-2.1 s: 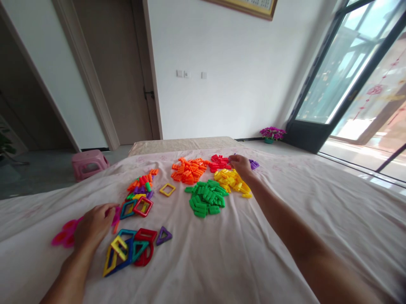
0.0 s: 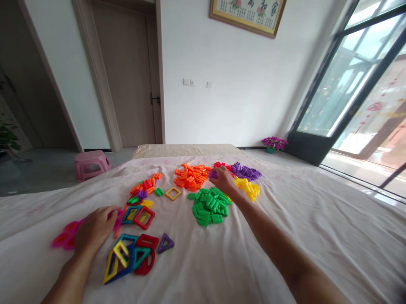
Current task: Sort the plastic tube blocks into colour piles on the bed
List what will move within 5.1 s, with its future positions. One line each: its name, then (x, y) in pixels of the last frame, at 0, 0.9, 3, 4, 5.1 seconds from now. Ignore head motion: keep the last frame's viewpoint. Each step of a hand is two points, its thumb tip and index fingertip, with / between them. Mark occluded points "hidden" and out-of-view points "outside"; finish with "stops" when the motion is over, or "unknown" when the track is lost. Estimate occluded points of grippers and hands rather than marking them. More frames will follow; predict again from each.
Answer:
right hand: (211, 179)/(211, 172) (166, 195)/(156, 190) unknown

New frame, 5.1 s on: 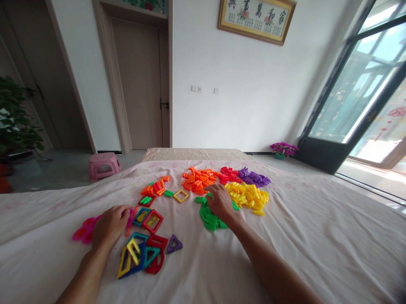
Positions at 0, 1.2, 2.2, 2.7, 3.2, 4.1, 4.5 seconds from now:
green tube block: (169, 193) (199, 189) hidden hidden hidden hidden hidden
green tube block: (146, 200) (146, 200) (146, 200) (148, 203) (199, 193) hidden hidden
right hand: (209, 195)/(204, 190) (204, 193)/(199, 187) (156, 200)/(148, 197) (148, 207)/(147, 203) (196, 196)/(198, 192) (177, 211)/(169, 206) (181, 210)/(173, 201)

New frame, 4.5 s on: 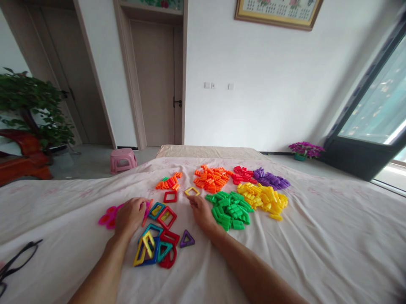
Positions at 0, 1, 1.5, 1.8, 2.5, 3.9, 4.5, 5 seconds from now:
purple tube block: hidden hidden (179, 186) (180, 187) (181, 190) (181, 190) (180, 192) (206, 179)
orange tube block: hidden hidden hidden hidden (172, 197) (213, 170) hidden hidden
orange tube block: (178, 176) (178, 176) (178, 176) (185, 181) (180, 188) stops
right hand: (194, 207)/(186, 198) (195, 210)/(186, 202) (197, 208)/(186, 202) (197, 208)/(187, 202) (196, 208)/(187, 202) (216, 174)/(213, 169) (182, 193)/(180, 190) (208, 180)/(206, 178)

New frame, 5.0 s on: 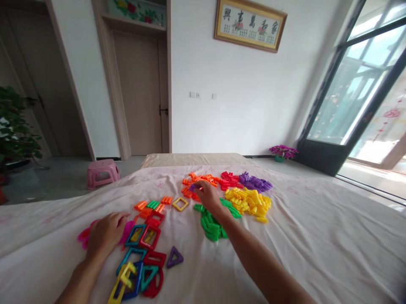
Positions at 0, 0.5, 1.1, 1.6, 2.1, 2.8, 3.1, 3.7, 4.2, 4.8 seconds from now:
orange tube block: (160, 208) (160, 208) (160, 208) (161, 209) (190, 184) hidden hidden hidden hidden hidden
orange tube block: (167, 200) (167, 200) (167, 200) (167, 200) (167, 200) (167, 200) (166, 200) (169, 197) (197, 180) hidden

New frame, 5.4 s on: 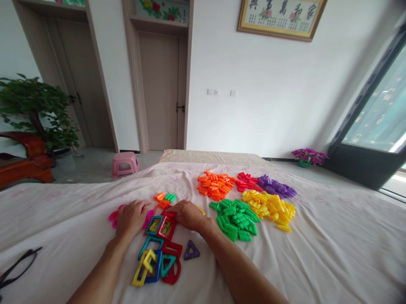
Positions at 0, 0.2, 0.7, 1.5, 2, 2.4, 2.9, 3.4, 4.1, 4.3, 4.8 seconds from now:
red tube block: (169, 214) (169, 214) (210, 180) hidden hidden hidden hidden hidden hidden hidden hidden
orange tube block: (164, 203) (164, 203) (164, 203) (164, 203) (164, 203) (164, 202) (168, 200) (198, 178) hidden hidden hidden
right hand: (174, 218)/(163, 215) (172, 216)/(165, 214) (214, 183)/(213, 186) (205, 190)/(199, 188) (168, 204)/(165, 200) (162, 206)/(167, 201) (174, 207)/(172, 202) (199, 183)/(198, 176) (183, 193)/(178, 187) (170, 199)/(165, 189) (158, 201)/(157, 196)

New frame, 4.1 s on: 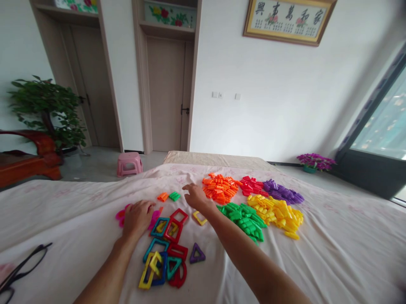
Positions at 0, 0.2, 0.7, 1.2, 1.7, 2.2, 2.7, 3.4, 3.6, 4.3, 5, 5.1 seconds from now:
green tube block: (174, 196) (174, 196) (174, 196) (174, 196) (176, 199) (209, 198) hidden hidden hidden hidden hidden hidden
orange tube block: (163, 197) (163, 197) (164, 200) (212, 176) hidden hidden hidden hidden hidden hidden hidden hidden
yellow and red square tile: (200, 217) (200, 217) (200, 217) (200, 217) (200, 217) (200, 217) (200, 217) (200, 217) (200, 217) (197, 218) (189, 226) hidden
left hand: (151, 206)/(156, 205) (151, 206)/(155, 205) (151, 206)/(155, 206) (151, 207)/(155, 205) (151, 207)/(155, 206) (151, 207)/(155, 206) (151, 206)/(154, 205) (141, 212)/(145, 208) (141, 218)/(145, 212) (147, 218)/(153, 214) (168, 226)/(169, 219) (168, 227)/(170, 219)
right hand: (188, 195)/(183, 189) (176, 200)/(170, 191) (163, 203)/(162, 198) (210, 179)/(209, 172) (178, 203)/(172, 198) (211, 202)/(203, 194) (217, 234)/(211, 225) (217, 236)/(211, 232) (206, 237)/(201, 229) (203, 211)/(200, 218) (188, 229)/(186, 224) (182, 233)/(183, 228)

